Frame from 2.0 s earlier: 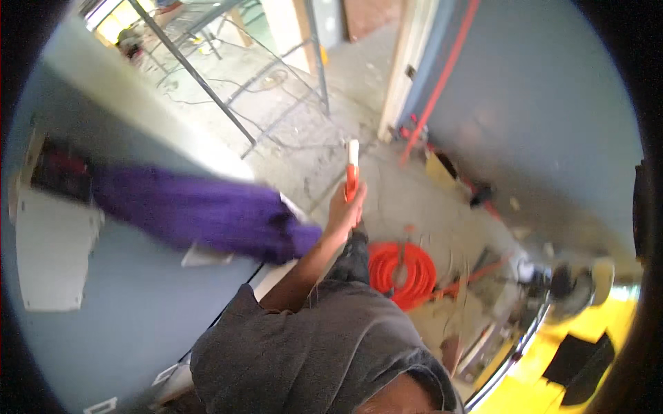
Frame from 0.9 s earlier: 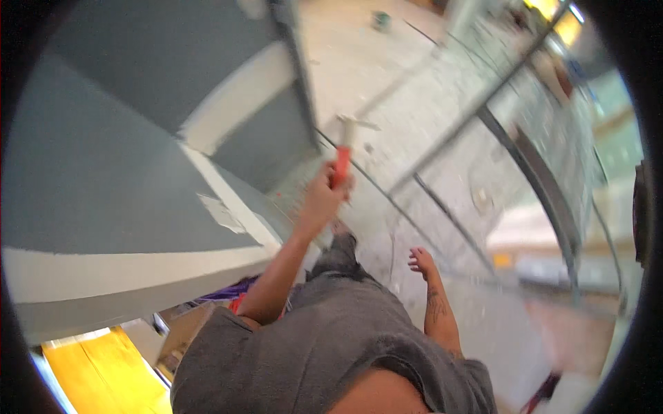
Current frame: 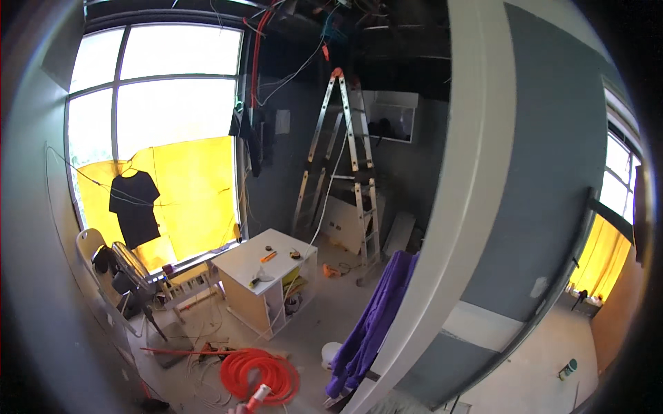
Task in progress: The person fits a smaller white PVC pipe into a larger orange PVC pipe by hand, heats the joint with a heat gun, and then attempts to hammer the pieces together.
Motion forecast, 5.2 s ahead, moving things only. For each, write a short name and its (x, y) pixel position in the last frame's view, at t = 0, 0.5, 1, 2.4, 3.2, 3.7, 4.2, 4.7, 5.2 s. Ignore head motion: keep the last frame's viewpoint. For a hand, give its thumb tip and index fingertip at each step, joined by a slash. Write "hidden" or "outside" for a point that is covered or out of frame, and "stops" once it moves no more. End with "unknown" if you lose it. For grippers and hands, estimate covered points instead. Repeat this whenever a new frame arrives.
orange PVC pipe with white pipe insert: (256, 400) (208, 359) (210, 288) (325, 245) (339, 283) (334, 281) (333, 262) (324, 204) (340, 176)
orange heat gun: (331, 271) (331, 271) (331, 271) (331, 271) (331, 271) (327, 270) (329, 251) (330, 193) (353, 172)
left hand: outside/(245, 407) (205, 367)/(201, 366) (212, 296)/(208, 294) (327, 248)/(323, 249) (343, 279)/(346, 282) (334, 277)/(332, 281) (330, 256)/(327, 259) (331, 205)/(329, 207) (339, 181)/(337, 182)
right hand: outside outside (298, 367)/(312, 370) (399, 268)/(400, 274) (383, 258)/(381, 257) (387, 255)/(387, 254) (386, 258)/(387, 258) (385, 245)/(386, 247) (381, 167)/(381, 165)

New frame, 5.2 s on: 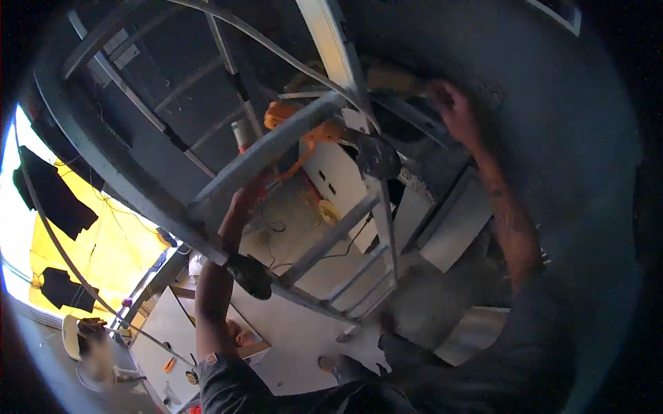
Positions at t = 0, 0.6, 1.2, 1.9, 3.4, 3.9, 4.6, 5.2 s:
orange PVC pipe with white pipe insert: (249, 153) (272, 115) hidden hidden outside outside hidden hidden
orange heat gun: (297, 123) (320, 90) hidden hidden hidden hidden hidden hidden
left hand: (241, 186)/(238, 182) (235, 181)/(233, 177) (183, 249)/(180, 243) (161, 320)/(160, 316) outside outside unknown
right hand: (431, 100)/(429, 87) (361, 86)/(356, 66) unknown

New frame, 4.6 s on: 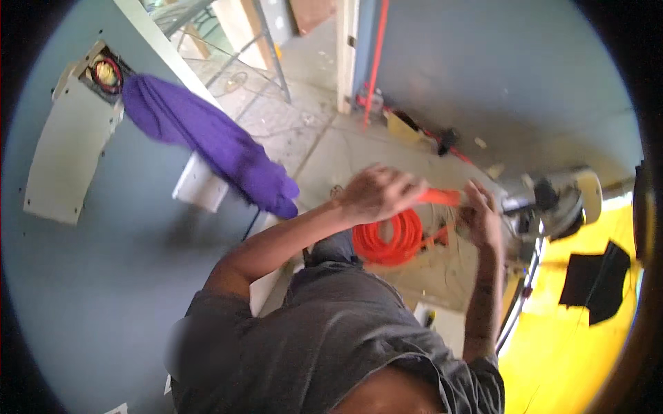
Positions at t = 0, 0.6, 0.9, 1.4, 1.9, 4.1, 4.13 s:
orange PVC pipe with white pipe insert: (439, 197) (337, 20) (228, 36) (178, 95) (136, 156) (78, 154) (79, 150)
left hand: (415, 200)/(419, 183) (331, 33)/(318, 24) (234, 42)/(221, 44) (185, 89)/(177, 97) (159, 131)/(153, 148) (81, 160)/(78, 162) (81, 155)/(78, 157)
right hand: (473, 186)/(466, 184) (343, 2)/(346, 12) (219, 24)/(229, 27) (161, 97)/(169, 100) (124, 148)/(131, 148) (74, 149)/(80, 147) (74, 145)/(80, 143)

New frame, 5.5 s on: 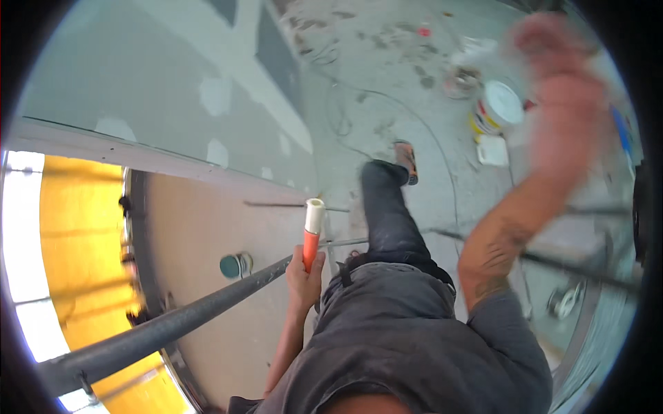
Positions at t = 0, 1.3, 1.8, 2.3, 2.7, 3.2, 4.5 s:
orange PVC pipe with white pipe insert: (311, 240) (318, 23) outside (296, 26) (296, 40) (288, 34) (308, 35)
claw hammer with wooden handle: hidden (299, 38) (299, 38) (299, 38) (300, 50) (310, 31) (306, 16)
left hand: (320, 254)/(311, 257) (319, 23)/(315, 29) outside (300, 24)/(296, 27) (299, 37)/(299, 39) (291, 31)/(290, 34) (309, 34)/(306, 36)
right hand: (490, 77)/(480, 73) (384, 5)/(389, 7) outside (317, 22)/(319, 23) (304, 54)/(303, 56) (318, 28)/(318, 28) (314, 16)/(313, 16)

